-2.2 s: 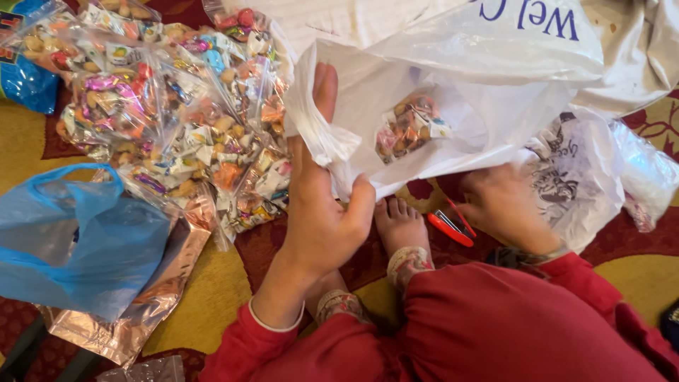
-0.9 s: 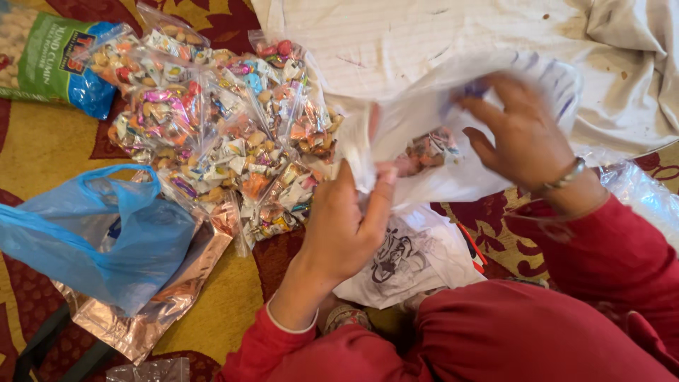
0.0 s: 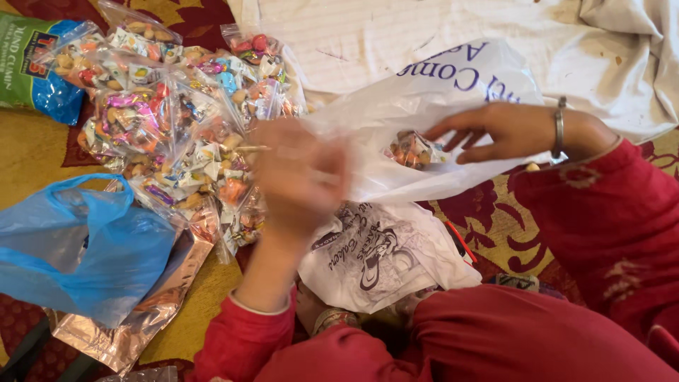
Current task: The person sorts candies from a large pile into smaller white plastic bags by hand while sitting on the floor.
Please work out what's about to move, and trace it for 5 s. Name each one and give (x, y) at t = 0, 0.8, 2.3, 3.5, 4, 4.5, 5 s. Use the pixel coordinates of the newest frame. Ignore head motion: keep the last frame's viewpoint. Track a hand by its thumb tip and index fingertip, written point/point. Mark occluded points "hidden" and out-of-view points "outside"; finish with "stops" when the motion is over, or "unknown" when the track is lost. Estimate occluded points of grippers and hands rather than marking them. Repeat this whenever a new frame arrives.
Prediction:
white plastic bag with blue Welcome Again lettering: (419, 127) (415, 114) (406, 118) stops
small clear zip bag of candies and nuts: (217, 170) (217, 170) (220, 162) (248, 179) (358, 228) (356, 235) (351, 227)
left hand: (347, 132)/(326, 155) (379, 138)/(393, 121) (263, 180)/(207, 139) (231, 200)/(246, 180) (332, 229)/(362, 230) (338, 243)/(323, 258) (391, 233)/(370, 237)
right hand: (458, 160)/(421, 134) (456, 119)/(421, 108) (370, 224)/(355, 216) (338, 181)/(330, 168) (344, 138)/(331, 109) (344, 127)/(328, 109) (346, 132)/(326, 110)

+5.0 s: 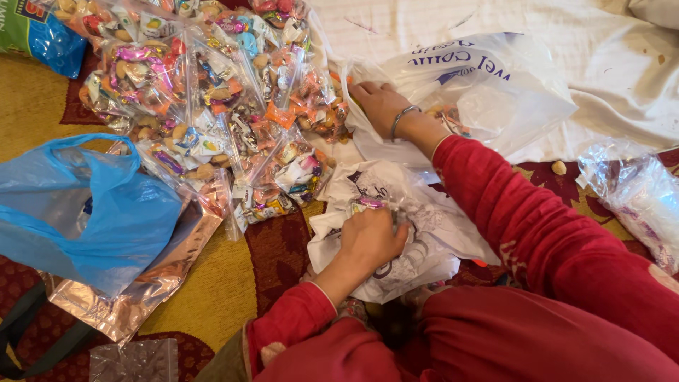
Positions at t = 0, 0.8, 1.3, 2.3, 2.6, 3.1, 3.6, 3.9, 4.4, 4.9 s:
white plastic bag with blue Welcome Again lettering: (462, 95) (462, 95) (462, 95) (462, 95) (462, 95) (461, 92) (460, 104) (451, 106) stops
small clear zip bag of candies and nuts: (371, 214) (369, 211) (371, 216) (374, 217) (379, 225) (379, 228) (377, 227) (379, 230) (379, 224) (371, 225)
small handful of nuts: hidden (360, 101) (359, 103) (363, 112) (377, 107) (404, 99) (408, 93) (383, 133) (417, 151) hidden
left hand: (410, 223)/(386, 226) (368, 232)/(351, 214) (362, 199)/(355, 188) (362, 197)/(358, 187) (371, 210)/(370, 203) (368, 213)/(370, 202) (368, 211)/(367, 202) (368, 211)/(367, 203) (365, 206)/(361, 196) (364, 208)/(362, 196)
right hand: (368, 114)/(349, 88) (367, 110)/(353, 89) (357, 118)/(355, 89) (367, 114)/(363, 104) (369, 120)/(364, 114) (396, 109)/(392, 101) (409, 89)/(404, 82) (374, 144)/(378, 129) (402, 168)/(401, 150) (380, 218)/(366, 197)

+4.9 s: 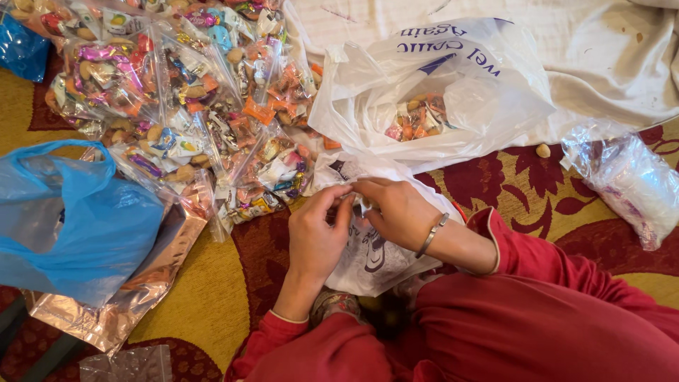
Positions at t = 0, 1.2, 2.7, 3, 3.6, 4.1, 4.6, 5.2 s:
white plastic bag with blue Welcome Again lettering: (430, 93) (430, 93) (506, 94) (495, 97) stops
small clear zip bag of candies and nuts: (359, 215) (370, 210) (368, 213) (367, 216) (368, 216) (370, 219) (371, 223) (372, 225)
left hand: (350, 198)/(348, 185) (351, 200)/(349, 194) (348, 202)/(349, 193) (348, 205)/(347, 197) (351, 206)/(352, 199) stops
right hand: (367, 207)/(352, 187) (531, 162)/(528, 154) (426, 115)/(424, 107) (351, 109)/(333, 73) (328, 131)/(337, 119) (378, 127)/(360, 129) (426, 286)/(416, 270) (351, 148)/(344, 126)

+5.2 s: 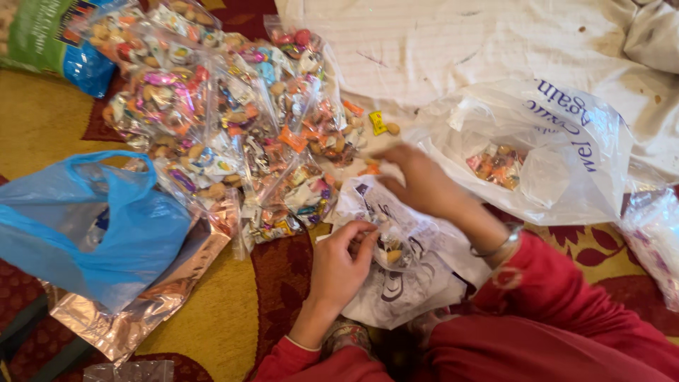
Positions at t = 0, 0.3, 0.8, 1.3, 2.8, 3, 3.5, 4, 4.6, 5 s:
small clear zip bag of candies and nuts: (392, 251) (385, 254) (388, 256) (383, 259) (389, 251) (389, 252) (391, 251) (381, 251) (386, 215) (395, 202)
yellow and orange wrapped candies with a nut: (377, 123) (377, 123) (377, 123) (377, 123) (378, 138) (394, 153) (419, 215) (375, 249) hidden hidden
left hand: (374, 235)/(374, 228) (370, 237)/(371, 230) (373, 243)/(369, 238) (367, 239)/(367, 225) (372, 240)/(372, 232) (371, 242)/(372, 234) (369, 245)/(370, 235) (361, 240)/(364, 223) (355, 220)/(354, 217) (374, 240)/(365, 235)
right hand: (377, 178)/(372, 157) (386, 230)/(373, 230) (361, 177)/(362, 166) (376, 251)/(370, 241) (376, 155)/(373, 140) (393, 171)/(393, 160) (415, 238)/(410, 222) (381, 263)/(368, 233) (436, 214)/(428, 212) (444, 222)/(430, 221)

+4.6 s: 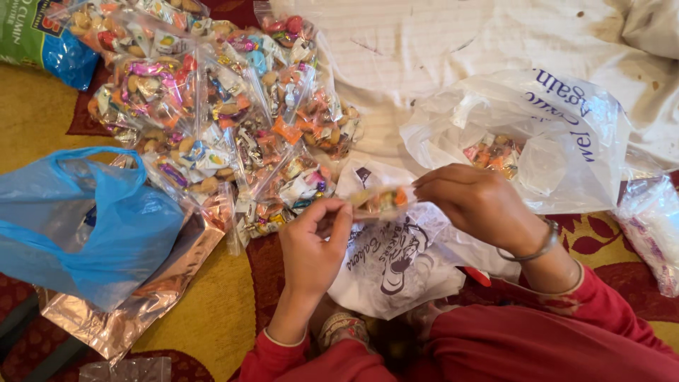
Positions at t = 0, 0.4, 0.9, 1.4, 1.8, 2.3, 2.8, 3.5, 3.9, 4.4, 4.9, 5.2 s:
small clear zip bag of candies and nuts: (380, 202) (389, 189) (388, 191) (390, 191) (390, 191) stops
left hand: (348, 207)/(348, 204) (368, 228)/(359, 223) (382, 215)/(386, 223) (386, 213)/(392, 221) (389, 218)/(393, 223) (393, 217)/(397, 222) (392, 219)/(395, 224) (378, 218)/(380, 229) (379, 217)/(381, 228) (382, 211)/(391, 224) (389, 212)/(396, 221) (385, 206)/(396, 223)
right hand: (431, 201)/(423, 199) (439, 209)/(424, 208) (458, 199)/(443, 186) (432, 209)/(431, 222) (430, 205)/(428, 217) (416, 212)/(411, 220) (416, 211)/(412, 220) (438, 201)/(440, 219) (436, 200)/(439, 217) (409, 204)/(406, 217) stops

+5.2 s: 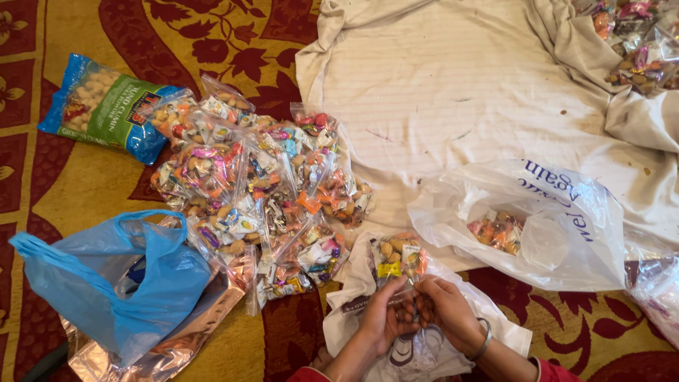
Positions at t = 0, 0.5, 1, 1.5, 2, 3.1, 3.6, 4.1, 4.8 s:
small clear zip bag of candies and nuts: (399, 262) (397, 261) (396, 261) (393, 263) (389, 260) (393, 273) (394, 263) (387, 261) (392, 274)
shiny orange wrapped candy: hidden hidden hidden hidden (309, 203) hidden (391, 233) (392, 258) hidden
left hand: (399, 280)/(410, 297) (404, 282)/(408, 293) (403, 283)/(410, 296) (395, 274)/(402, 297) (393, 272)/(402, 303) (408, 281)/(415, 306) (407, 279)/(414, 302) (403, 278)/(410, 298) (409, 289)/(416, 310)
right hand: (420, 283)/(416, 293) (426, 277)/(422, 291) (430, 275)/(425, 294) (432, 265)/(440, 290) (409, 265)/(409, 260) (299, 224)/(291, 201) (387, 248)/(378, 240) (418, 269)/(388, 251) (276, 248)/(266, 225)

